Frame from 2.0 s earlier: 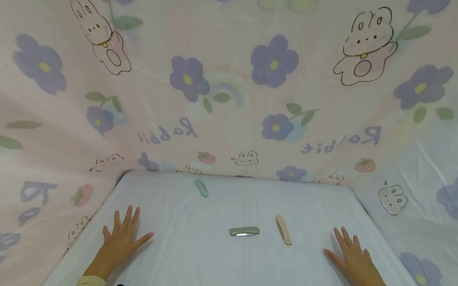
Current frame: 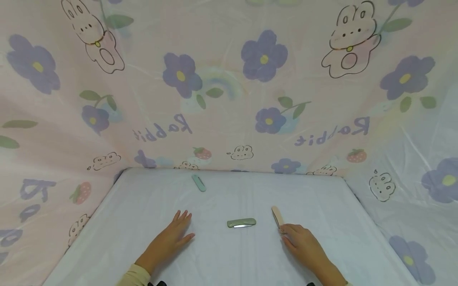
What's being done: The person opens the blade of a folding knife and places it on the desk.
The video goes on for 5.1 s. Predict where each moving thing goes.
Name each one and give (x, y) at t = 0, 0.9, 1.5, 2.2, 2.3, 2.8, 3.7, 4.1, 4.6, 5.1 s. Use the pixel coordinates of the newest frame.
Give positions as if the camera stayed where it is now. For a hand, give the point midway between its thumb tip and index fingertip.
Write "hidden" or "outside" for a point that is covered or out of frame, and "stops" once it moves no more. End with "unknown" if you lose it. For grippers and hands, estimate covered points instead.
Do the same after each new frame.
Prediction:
olive green folding knife: (241, 222) (241, 222) (241, 222) (240, 223) (240, 223) (240, 224) (241, 228) (244, 227) (241, 236) (237, 243)
left hand: (194, 226) (208, 228) (219, 226) (232, 226) (233, 226) (236, 227) (238, 232) (241, 227) (244, 222) (243, 230)
right hand: (284, 235) (265, 232) (255, 228) (250, 225) (249, 225) (248, 225) (246, 230) (247, 230) (245, 228) (238, 246)

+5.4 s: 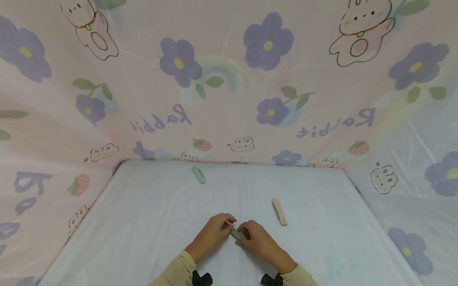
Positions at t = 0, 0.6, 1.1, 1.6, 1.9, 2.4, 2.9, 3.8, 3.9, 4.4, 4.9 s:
olive green folding knife: (238, 234) (238, 234) (242, 230) (243, 221) (242, 220) (241, 226) (240, 229) stops
left hand: (236, 226) (236, 231) (240, 228) (241, 217) (242, 218) (240, 215) (241, 216) (241, 215) (241, 216) (241, 217) (243, 225)
right hand: (239, 239) (240, 238) (244, 233) (244, 225) (242, 222) (244, 221) (243, 223) stops

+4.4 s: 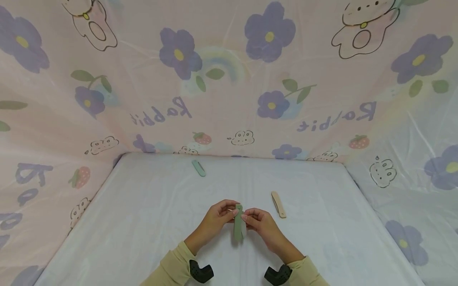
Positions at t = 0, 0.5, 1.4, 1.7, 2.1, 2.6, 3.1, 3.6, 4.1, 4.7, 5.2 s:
olive green folding knife: (238, 223) (240, 222) (236, 222) (235, 222) (234, 225) (233, 232) (232, 242) (232, 249) (232, 248) (233, 232) (235, 218)
left hand: (241, 210) (242, 218) (237, 218) (236, 219) (237, 222) (236, 229) (236, 240) (235, 248) (235, 246) (231, 231) (223, 218)
right hand: (244, 217) (246, 217) (250, 221) (250, 222) (252, 223) (252, 230) (252, 240) (251, 248) (250, 245) (262, 227) (265, 220)

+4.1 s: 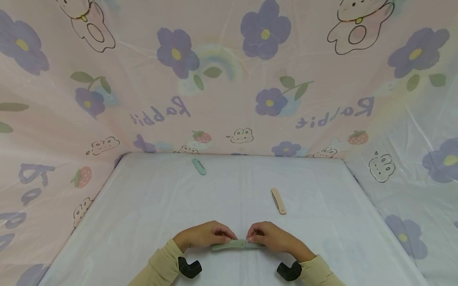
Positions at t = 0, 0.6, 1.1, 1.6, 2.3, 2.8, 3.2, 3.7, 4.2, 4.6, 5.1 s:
olive green folding knife: (232, 245) (233, 229) (234, 215) (230, 208) (225, 191) (223, 184) stops
left hand: (235, 243) (231, 228) (222, 215) (217, 206) (210, 189) (209, 182) (209, 182) (211, 183) (211, 184) (211, 183) (207, 182)
right hand: (250, 241) (261, 223) (264, 216) (260, 213) (253, 194) (251, 187) (249, 189) (249, 189) (249, 189) (249, 189) (259, 184)

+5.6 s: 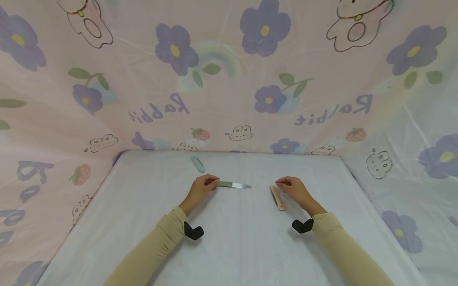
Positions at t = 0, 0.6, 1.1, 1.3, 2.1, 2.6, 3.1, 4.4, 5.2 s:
pale pink folding knife: (277, 198) (277, 198) (277, 198) (276, 196) (275, 199) (272, 200) (272, 200) (250, 209) (246, 205)
left hand: (221, 182) (258, 187) (273, 195) (274, 197) (276, 199) (275, 198) (271, 197) (248, 209) (244, 207)
right hand: (279, 184) (285, 190) (286, 195) (284, 195) (280, 197) (277, 199) (274, 198) (251, 211) (250, 207)

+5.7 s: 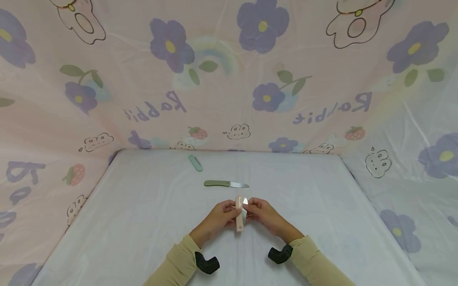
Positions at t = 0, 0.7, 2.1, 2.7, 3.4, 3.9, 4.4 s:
pale pink folding knife: (240, 214) (240, 216) (233, 210) (229, 205) (226, 202) (225, 200) (223, 197)
left hand: (243, 211) (244, 213) (235, 204) (229, 200) (223, 197) (221, 196) (217, 194)
right hand: (246, 209) (247, 210) (253, 207) (254, 204) (253, 201) stops

